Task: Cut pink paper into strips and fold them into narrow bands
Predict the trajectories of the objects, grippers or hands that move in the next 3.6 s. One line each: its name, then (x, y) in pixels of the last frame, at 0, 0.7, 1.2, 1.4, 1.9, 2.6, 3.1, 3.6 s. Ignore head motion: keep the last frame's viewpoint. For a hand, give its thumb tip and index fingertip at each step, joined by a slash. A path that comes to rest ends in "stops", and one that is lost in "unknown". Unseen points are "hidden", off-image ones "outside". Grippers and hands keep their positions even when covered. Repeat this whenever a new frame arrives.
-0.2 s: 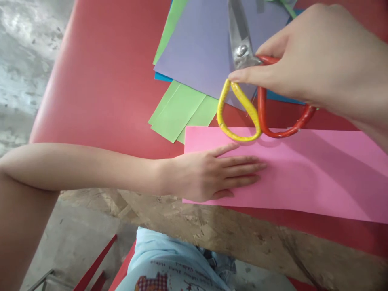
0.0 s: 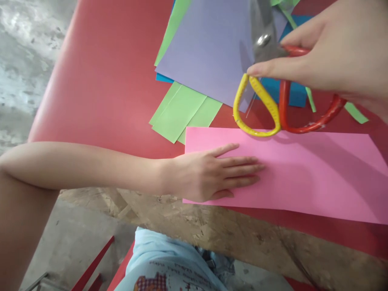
scissors with yellow and red handles: (271, 66) (239, 82) (224, 83) (224, 83) (206, 84) (277, 79) (268, 82) (274, 82)
right hand: (244, 73)/(319, 57) (224, 81)/(267, 83) (209, 84)/(253, 86) (210, 84)/(252, 89) (195, 83)/(237, 87) (262, 85)/(321, 87) (234, 105)/(283, 98) (245, 102)/(293, 90)

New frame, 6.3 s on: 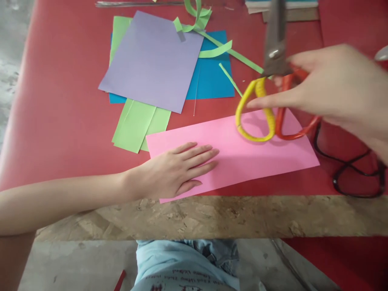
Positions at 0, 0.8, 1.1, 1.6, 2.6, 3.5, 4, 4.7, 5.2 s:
scissors with yellow and red handles: (275, 74) (290, 75) (291, 73) (295, 73) (270, 64) (345, 49) outside (237, 159) (245, 145)
left hand: (202, 184)/(218, 163) (215, 177)/(217, 168) (231, 166)/(227, 158) (231, 166)/(244, 150) (228, 167)/(242, 149) (231, 167)/(247, 148) (239, 161)/(243, 153) unknown
right hand: (242, 115)/(280, 98) (266, 105)/(309, 88) (266, 102)/(315, 86) (263, 103)/(324, 85) (235, 95)/(273, 86) (306, 60)/(334, 42) (334, 69)/(369, 44) (267, 144)/(246, 129) (273, 132)/(254, 117)

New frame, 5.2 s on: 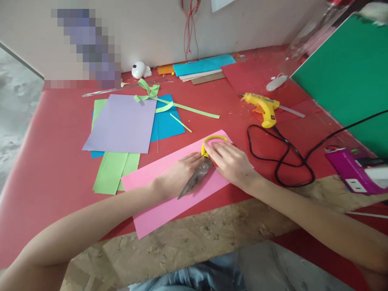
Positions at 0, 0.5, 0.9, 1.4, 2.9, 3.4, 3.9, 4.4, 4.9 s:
scissors with yellow and red handles: (205, 165) (208, 152) (209, 164) (210, 145) (161, 129) stops
left hand: (206, 174)/(211, 166) (207, 175)/(213, 162) (205, 172)/(209, 167) (207, 176)/(214, 161) (201, 173)/(207, 162) (166, 199)/(186, 187) (179, 190)/(185, 165) (182, 191)/(181, 161) (171, 196)/(179, 180)
right hand: (216, 152)/(202, 144) (216, 143)/(205, 134) (217, 150)/(202, 141) (213, 137)/(205, 129) (206, 155)/(194, 147) (208, 157)/(193, 149) (209, 158)/(194, 148) (196, 164)/(179, 157) (187, 175)/(180, 159)

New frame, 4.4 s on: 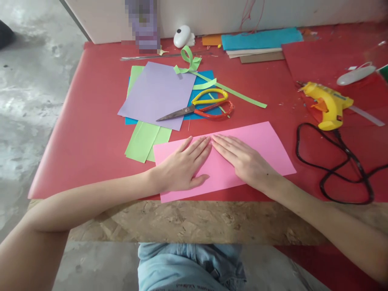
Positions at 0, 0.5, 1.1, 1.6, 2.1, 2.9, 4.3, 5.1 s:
folded pink paper sheet: (222, 162) (222, 162) (222, 162) (222, 162) (228, 159) (191, 111) (176, 164) (190, 132)
left hand: (209, 176)/(211, 146) (198, 178)/(208, 165) (154, 160)/(175, 164) (166, 212)/(188, 172) (160, 199)/(178, 194) unknown
right hand: (230, 153)/(212, 142) (217, 162)/(212, 144) (217, 161)/(209, 145) (218, 160)/(210, 145) (210, 190)/(207, 165) (216, 98)/(204, 107) (288, 36)/(284, 3) (275, 44)/(255, 66)

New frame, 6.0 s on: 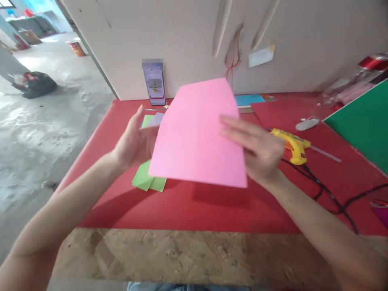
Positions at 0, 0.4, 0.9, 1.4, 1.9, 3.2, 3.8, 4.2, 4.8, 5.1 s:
folded pink paper sheet: (199, 136) (180, 147) (177, 157) (174, 152) (185, 169) (228, 121) (177, 143) (172, 142) (184, 130) (159, 137)
left hand: (153, 104)/(174, 119) (173, 161)/(173, 153) (170, 158)/(172, 159) (142, 114)/(142, 123) (111, 98)/(101, 89) (126, 127)/(124, 134) (124, 122)/(135, 127) (178, 187)/(196, 170) (159, 163)/(169, 143) (141, 141)/(145, 143)
right hand: (243, 118)/(231, 113) (220, 151)/(209, 148) (198, 191)/(204, 196) (201, 198)/(204, 205) (213, 200)/(214, 204) (277, 134)/(289, 130) (221, 166)/(236, 192) (209, 170)/(220, 197) (222, 171)/(226, 196) (216, 138)/(213, 147)

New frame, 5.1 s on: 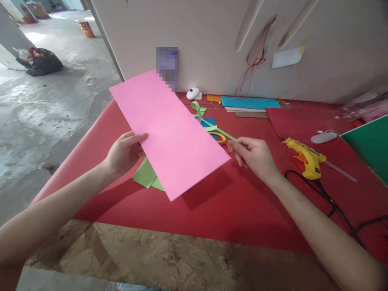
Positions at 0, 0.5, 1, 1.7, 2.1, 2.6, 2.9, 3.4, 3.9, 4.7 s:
scissors with yellow and red handles: (218, 138) (218, 128) (246, 147) (229, 168) (232, 170) (231, 170) (230, 171) (230, 171) (238, 168) (244, 180)
folded pink paper sheet: (168, 133) (161, 133) (155, 88) (143, 86) (136, 78) (142, 76) (185, 113) (177, 124) (154, 79) (160, 81)
left hand: (149, 135)/(152, 138) (136, 128)/(142, 124) (133, 102)/(135, 99) (122, 100)/(126, 95) (123, 99)/(121, 103) (113, 87)/(126, 93) (160, 135)/(175, 125) (190, 161)/(189, 144) (170, 150)/(167, 113) (162, 158)/(169, 131)
right hand: (230, 141)/(223, 150) (213, 144)/(203, 128) (228, 147)/(220, 138) (225, 178)/(208, 180) (225, 178)/(204, 178) (222, 178)/(202, 176) unknown

